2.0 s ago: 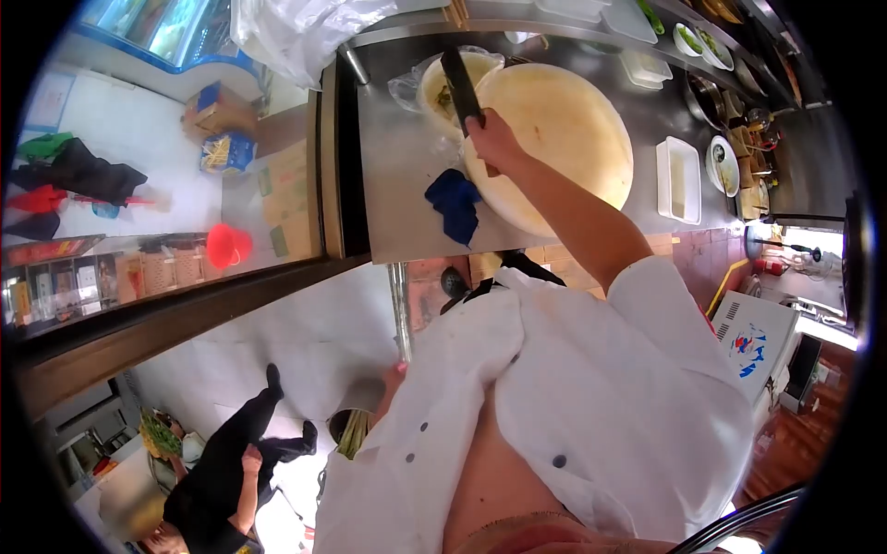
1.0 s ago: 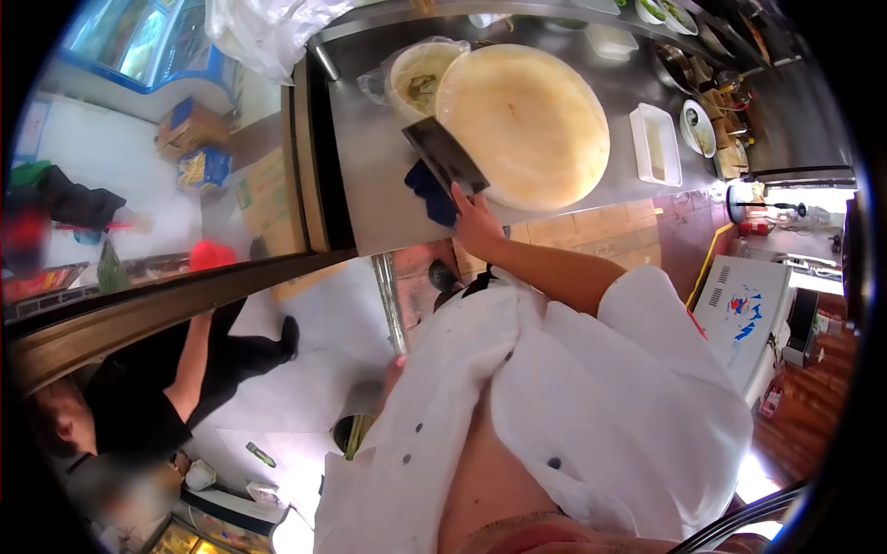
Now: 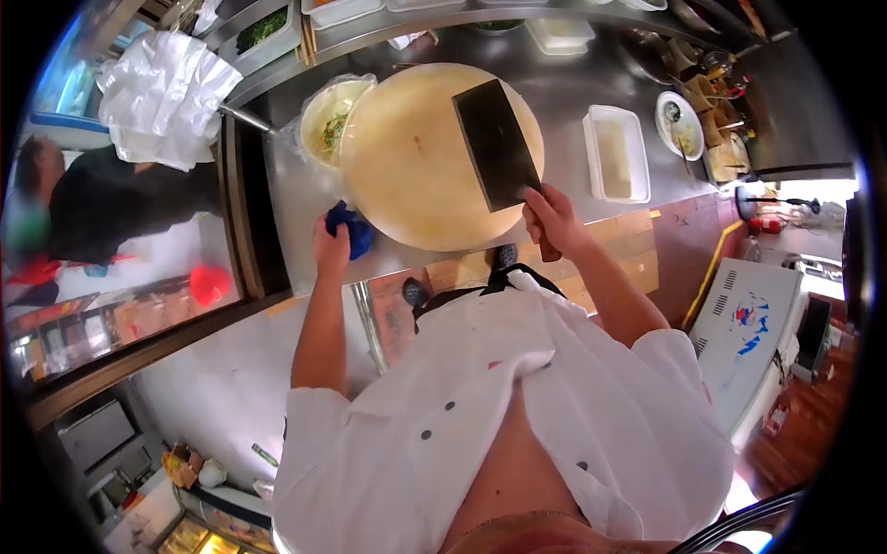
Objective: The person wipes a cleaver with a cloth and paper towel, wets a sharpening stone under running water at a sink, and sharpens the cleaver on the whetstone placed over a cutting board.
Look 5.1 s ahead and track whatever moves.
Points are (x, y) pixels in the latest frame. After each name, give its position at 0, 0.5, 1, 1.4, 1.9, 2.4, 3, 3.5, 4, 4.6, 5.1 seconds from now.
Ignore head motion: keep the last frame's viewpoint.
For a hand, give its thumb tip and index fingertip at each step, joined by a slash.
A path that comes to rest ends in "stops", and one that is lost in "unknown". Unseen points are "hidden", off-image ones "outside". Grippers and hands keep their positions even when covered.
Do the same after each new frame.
cleaver with wooden handle: (499, 150) (442, 100) (389, 130) (394, 128) (403, 121) (482, 154) (471, 151) (487, 150) stops
blue cloth: (349, 230) (525, 111) (305, 132) (321, 109) (331, 136) (301, 193) (341, 229) stops
white paper towel: (206, 14) (206, 14) (206, 14) (206, 14) (206, 14) (206, 14) (209, 7) (346, 40) (414, 127) (469, 151) (543, 201)
left hand: (347, 222)/(337, 209) (486, 156)/(493, 119) (308, 129)/(305, 124) (330, 116)/(326, 98) (330, 117)/(329, 107) (296, 182)/(293, 177) (237, 9)/(216, 3) (324, 39)/(325, 33) (380, 134)/(386, 131) (447, 134)/(453, 136) (538, 182)/(537, 176)
right hand: (526, 190)/(531, 209) (504, 166)/(504, 181) (425, 162)/(435, 178) (429, 178)/(399, 155) (460, 172)/(425, 157) (506, 211)/(507, 181) (519, 189)/(511, 170) (527, 217)/(533, 198) (431, 135)/(428, 145) (531, 152)/(518, 153) (564, 197)/(554, 194)

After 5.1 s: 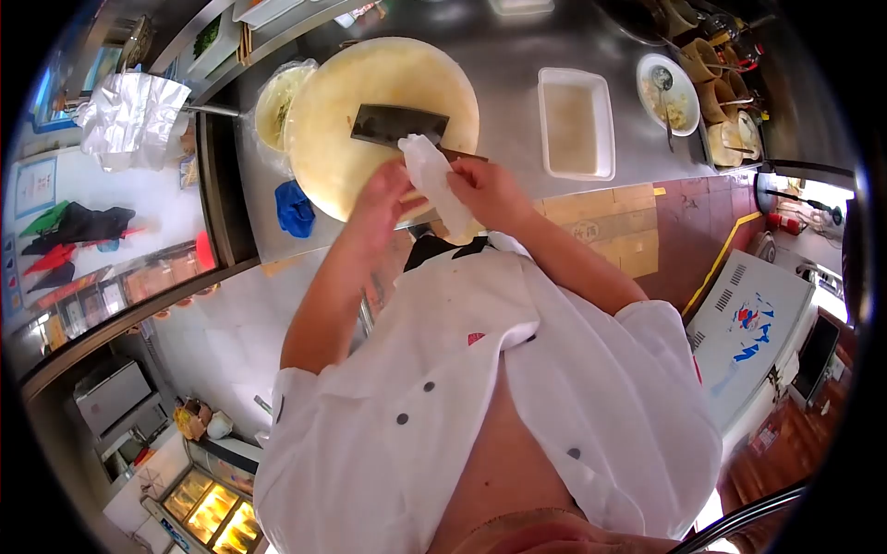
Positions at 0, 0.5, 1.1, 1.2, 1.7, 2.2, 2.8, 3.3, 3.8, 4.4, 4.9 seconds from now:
cleaver with wooden handle: (402, 126) (402, 126) (402, 126) (394, 126) (398, 144) (390, 132) (394, 132) (396, 134) (401, 136) (397, 136) (404, 138)
white paper towel: (435, 183) (451, 169) (432, 154) (440, 154) (444, 157) (423, 143) (431, 142) (433, 143) (472, 169) (427, 144) (440, 147)
left hand: (408, 167)/(418, 159) (416, 171)/(424, 168) (401, 161)/(409, 147) (394, 161)/(401, 143) (383, 151)/(389, 137) (396, 137)/(390, 135) stops
right hand: (449, 180)/(448, 175) (467, 154)/(467, 148) (448, 166)/(445, 153) (449, 167)/(445, 153) (440, 170)/(442, 150) (421, 145)/(434, 140) (432, 148)/(432, 132) (434, 152)/(441, 141) (466, 182)/(476, 156) (424, 150)/(428, 134) (437, 159)/(451, 147)

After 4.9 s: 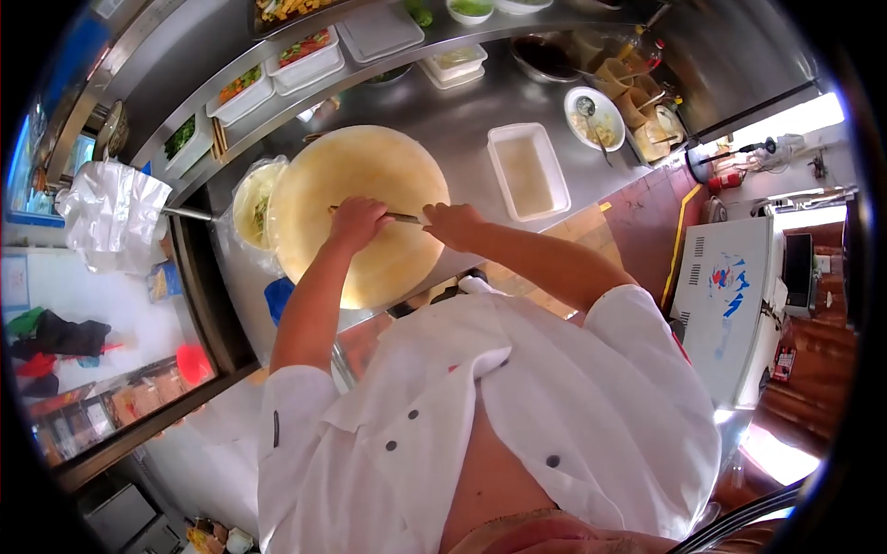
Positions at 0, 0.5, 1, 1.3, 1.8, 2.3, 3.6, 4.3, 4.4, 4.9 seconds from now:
cleaver with wooden handle: (394, 216) (396, 219) (392, 218) (396, 213) (395, 215) (393, 219) (395, 214) (373, 223) (368, 226) (295, 226)
white paper towel: (424, 219) (442, 221) (459, 223) (469, 224) (474, 235) hidden hidden hidden hidden hidden
left hand: (389, 219)/(379, 215) (387, 223)/(378, 219) (389, 221)/(378, 219) (391, 217)/(378, 213) (391, 218)/(378, 215) (389, 222)/(380, 218) (390, 219)/(378, 216) (382, 220)/(377, 209) (377, 217)/(373, 203) (336, 196)/(347, 183)
right hand: (426, 230)/(434, 217) (419, 239)/(450, 244) (425, 243)/(452, 236) (459, 238)/(474, 226) (449, 211)/(449, 232) (462, 220)/(457, 221) (506, 185)/(494, 205) (305, 183)/(309, 192) (274, 183)/(285, 201) (223, 178)/(243, 202)

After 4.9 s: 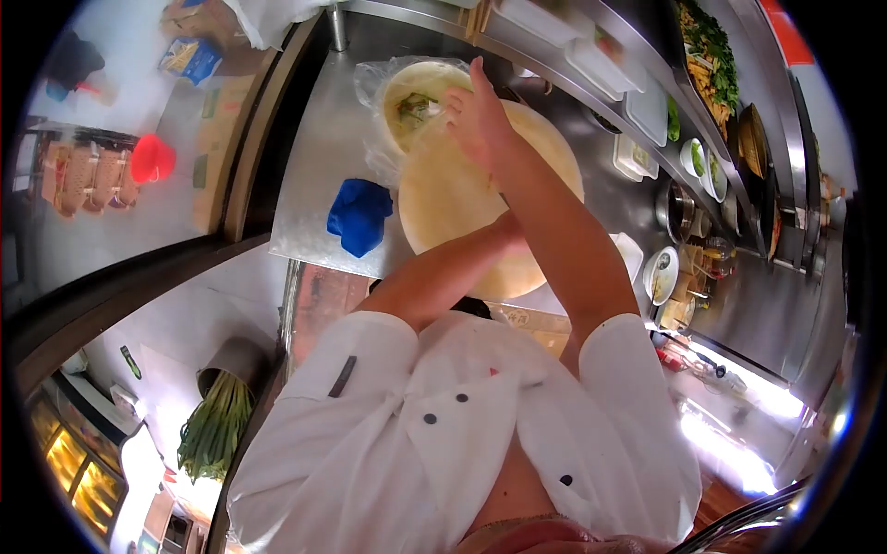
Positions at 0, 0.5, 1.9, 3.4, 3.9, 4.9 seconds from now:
cleaver with wooden handle: (496, 187) (543, 250) (562, 282) (564, 249) (564, 229) (563, 225)
plastic-lined scrap bowl: (419, 105) (419, 105) (419, 105) (419, 105) (419, 105) (442, 90)
left hand: (570, 216)/(576, 210) (536, 245)/(534, 241) (404, 110)/(385, 94) (486, 147)/(479, 148) (468, 90)/(467, 85) (403, 96)/(387, 93)
right hand: (481, 65)/(444, 94) (565, 254)/(581, 226) (552, 328)/(559, 323) (558, 294)/(563, 293) (561, 272)/(566, 273) (557, 271)/(564, 269)

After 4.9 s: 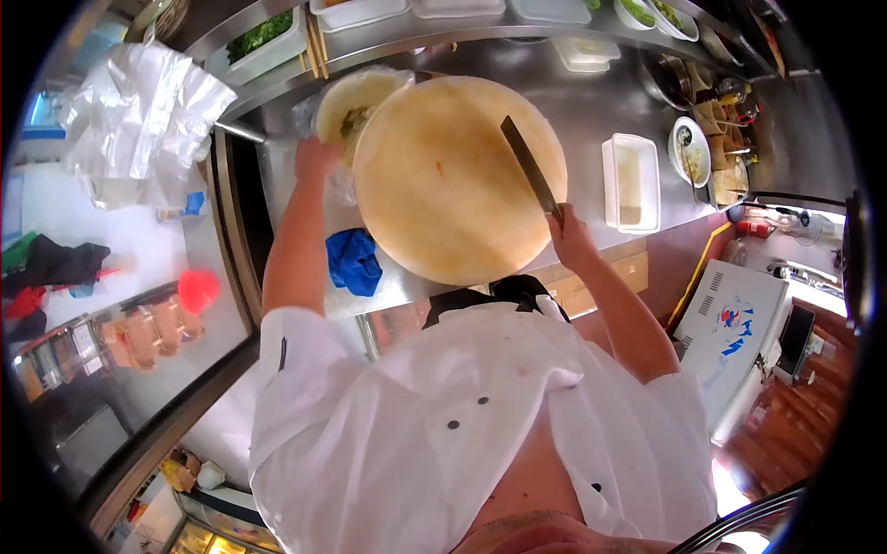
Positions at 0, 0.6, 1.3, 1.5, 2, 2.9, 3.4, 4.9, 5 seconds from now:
cleaver with wooden handle: (531, 168) (529, 162) (525, 166) (520, 165) (546, 170) (572, 174) (583, 175) (594, 170) (594, 170)
blue cloth: (353, 262) (353, 262) (353, 262) (353, 262) (353, 262) (344, 264) (405, 266) (525, 117) (529, 111)
dark gray whetstone: hidden hidden (359, 98) (373, 87) (412, 185) (429, 222) stops
plastic-lined scrap bowl: (353, 118) (341, 179) stops
left hand: (327, 145)/(317, 150) (352, 81)/(329, 75) (353, 70)/(350, 86) (360, 84)/(360, 102) (397, 212)/(387, 213) (341, 272)/(326, 268) (403, 306)/(401, 248) (472, 117)/(482, 108) (479, 92)/(484, 87)
right hand: (549, 218)/(558, 210) (546, 212)/(555, 203) (539, 216)/(549, 207) (536, 219)/(546, 210) (570, 216)/(571, 214) (588, 232)/(598, 210) (579, 229)/(592, 209) (661, 125)/(648, 116) (660, 132)/(649, 118)

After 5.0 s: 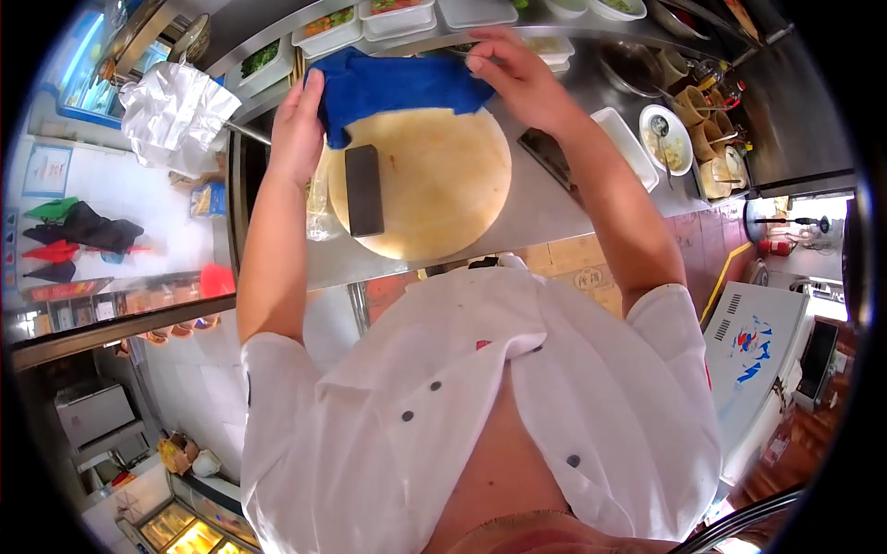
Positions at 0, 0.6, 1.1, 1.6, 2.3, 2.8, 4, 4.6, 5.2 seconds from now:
blue cloth: (398, 86) (405, 149) (427, 147) (435, 185) (432, 183) (432, 183) hidden hidden hidden
dark gray whetstone: (364, 191) (364, 191) (364, 191) (364, 191) (363, 190) (343, 183) (723, 501) (683, 517) (676, 516)
left hand: (314, 72)/(335, 71) (431, 93)/(431, 94) (368, 180)/(361, 170) (363, 147)/(354, 148) (379, 233)/(349, 224) (322, 206)/(314, 206) (737, 499)/(737, 497) (688, 527)/(699, 523) (677, 526)/(683, 527)
right hand: (473, 61)/(470, 56) (442, 115)/(437, 67) (505, 114)/(495, 95) (467, 104)/(464, 88) (549, 332)/(548, 337) (557, 378)/(554, 377) (540, 504)/(536, 501) (606, 546)/(605, 542) (598, 523)/(596, 518)

